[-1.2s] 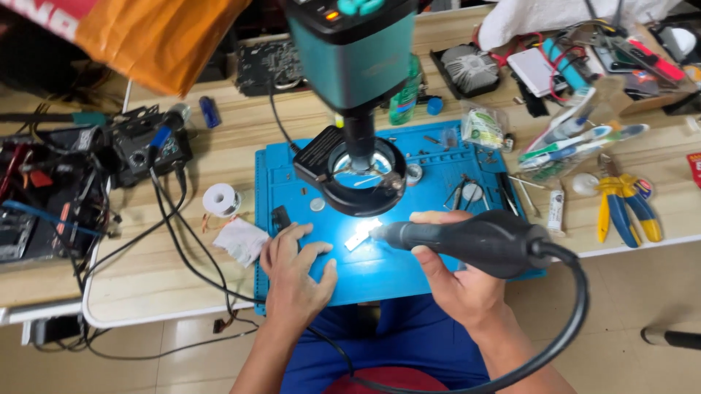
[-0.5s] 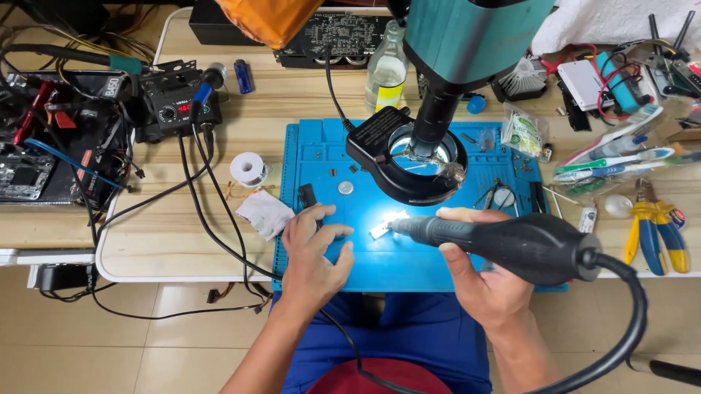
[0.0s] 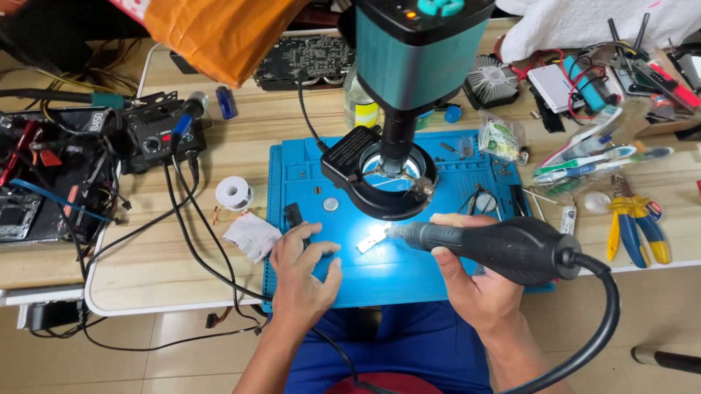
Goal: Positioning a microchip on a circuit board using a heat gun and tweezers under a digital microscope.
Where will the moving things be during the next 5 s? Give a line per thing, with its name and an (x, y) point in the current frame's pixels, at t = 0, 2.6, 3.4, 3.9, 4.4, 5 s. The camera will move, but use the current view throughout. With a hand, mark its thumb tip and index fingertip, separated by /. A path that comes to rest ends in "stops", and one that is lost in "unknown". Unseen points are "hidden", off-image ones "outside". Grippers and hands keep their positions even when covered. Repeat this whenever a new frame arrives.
black hot air gun handpiece: (491, 245) (203, 349) (114, 161) (121, 144) (125, 159) (125, 159)
left hand: (335, 263)/(337, 252) outside/(167, 368) (119, 180)/(118, 187) (135, 154)/(103, 146) (113, 195)/(92, 186) (377, 258)/(364, 237)
right hand: (439, 250)/(443, 223) (401, 324)/(399, 310) (419, 299)/(429, 279) (436, 332)/(430, 320) (470, 256)/(468, 240) (459, 231)/(468, 216)

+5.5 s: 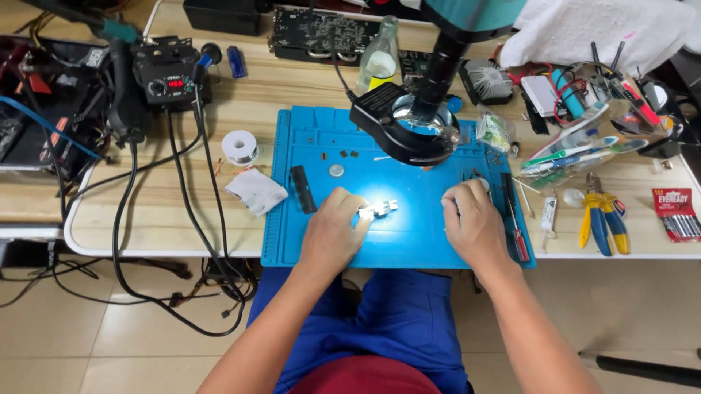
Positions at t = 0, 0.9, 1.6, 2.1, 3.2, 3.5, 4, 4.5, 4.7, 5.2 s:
right hand: (449, 200)/(448, 203) (419, 199)/(420, 199) (408, 203)/(406, 202) (409, 208)/(409, 209) (404, 206)/(420, 212) (461, 194)/(466, 191) (411, 208)/(411, 194) (409, 200)/(413, 204) (412, 198)/(415, 205) (413, 198)/(422, 207)

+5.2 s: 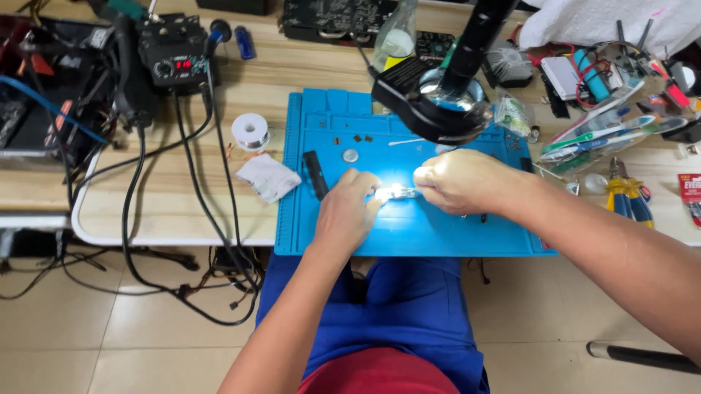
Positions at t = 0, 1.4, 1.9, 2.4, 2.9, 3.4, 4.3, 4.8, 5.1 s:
left hand: (380, 200)/(379, 188) (389, 198)/(390, 195) (392, 196)/(392, 191) (394, 193)/(395, 191) (392, 192)/(394, 192) (392, 192)/(393, 190) (387, 198)/(384, 191) (387, 196)/(380, 201) (386, 193)/(378, 205)
right hand: (430, 181)/(440, 190) (424, 188)/(429, 191) (433, 187)/(436, 197) (435, 182)/(437, 188) (426, 179)/(439, 182) (438, 179)/(457, 181) (437, 169)/(437, 175) (419, 176)/(432, 176) (434, 175)/(440, 173)

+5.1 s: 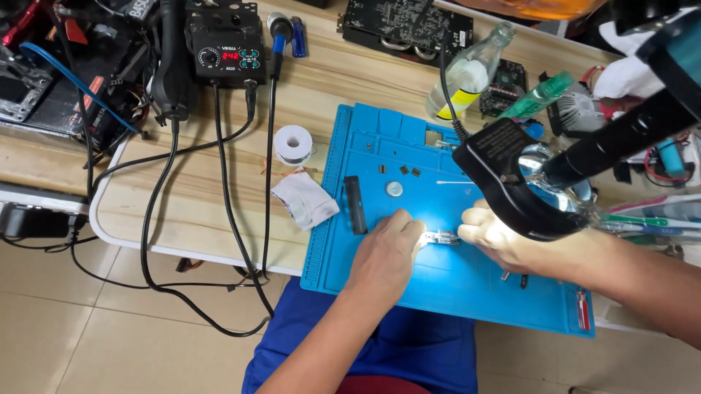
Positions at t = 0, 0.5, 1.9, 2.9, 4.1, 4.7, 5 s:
left hand: (423, 238)/(411, 249) (414, 237)/(407, 247) (426, 246)/(423, 240) (429, 248)/(426, 239) stops
right hand: (481, 232)/(487, 230) (468, 221)/(489, 234) (502, 239)/(501, 239) (465, 233)/(464, 238) (472, 245)/(466, 247) (466, 240)/(466, 244) (466, 241)/(467, 246)

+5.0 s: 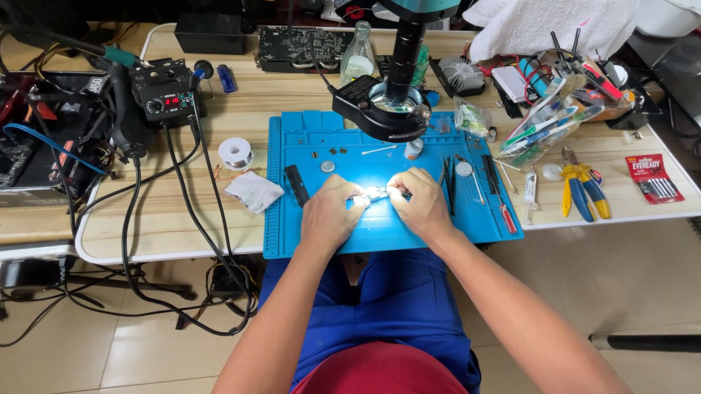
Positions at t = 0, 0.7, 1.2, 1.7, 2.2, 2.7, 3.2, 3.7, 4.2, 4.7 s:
right hand: (392, 189)/(392, 191) (394, 194)/(391, 194) (395, 194)/(392, 192) (399, 196)/(405, 192) (404, 187)/(408, 194) (402, 187)/(407, 194) (398, 185)/(385, 180) (394, 176)/(386, 170) (418, 184)/(407, 176) (424, 211)/(411, 214)

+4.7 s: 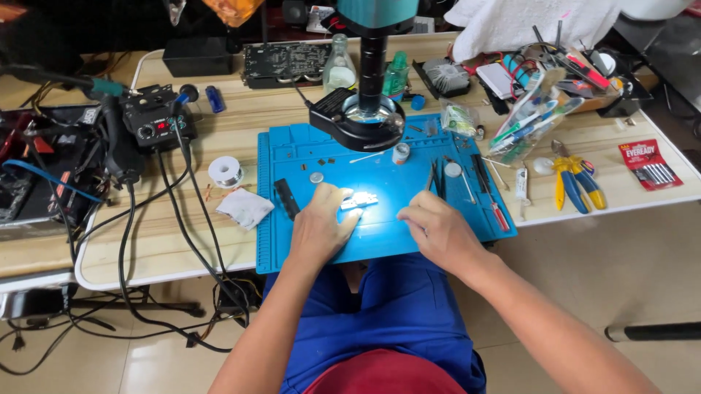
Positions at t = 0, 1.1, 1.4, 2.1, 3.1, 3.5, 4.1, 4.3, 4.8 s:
right hand: (411, 215)/(398, 219) (369, 187)/(378, 192) (371, 187)/(380, 192) (366, 190)/(365, 193) (368, 187)/(370, 185) (371, 187)/(375, 186) (369, 191)/(366, 188) (370, 190)/(367, 182) (377, 185)/(370, 184)

